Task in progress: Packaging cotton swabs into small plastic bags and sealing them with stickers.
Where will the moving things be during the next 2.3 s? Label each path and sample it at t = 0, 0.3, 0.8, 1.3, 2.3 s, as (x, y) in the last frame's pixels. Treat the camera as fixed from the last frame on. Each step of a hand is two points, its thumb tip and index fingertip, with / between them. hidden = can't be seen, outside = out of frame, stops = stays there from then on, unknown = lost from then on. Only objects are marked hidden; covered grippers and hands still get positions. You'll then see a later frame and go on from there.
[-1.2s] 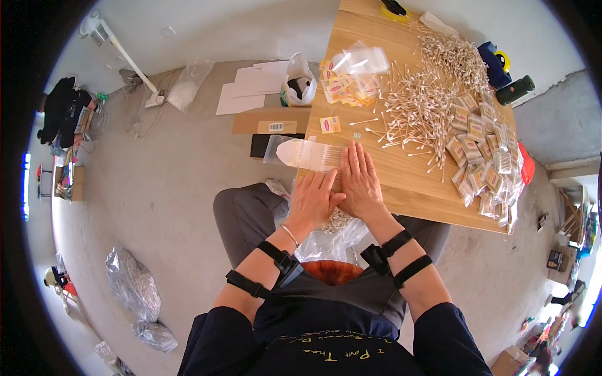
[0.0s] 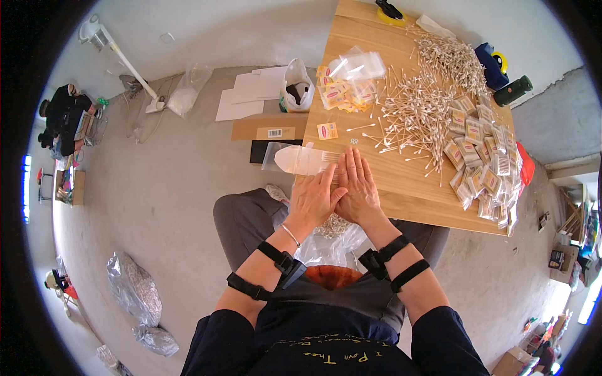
left hand: (346, 187)/(332, 162) (343, 181)/(332, 159) (333, 180)/(332, 154) (335, 180)/(330, 160) (315, 152)/(322, 136)
right hand: (334, 187)/(345, 155) (332, 186)/(343, 154) (327, 190)/(343, 154) (325, 195)/(342, 159) (313, 190)/(336, 160)

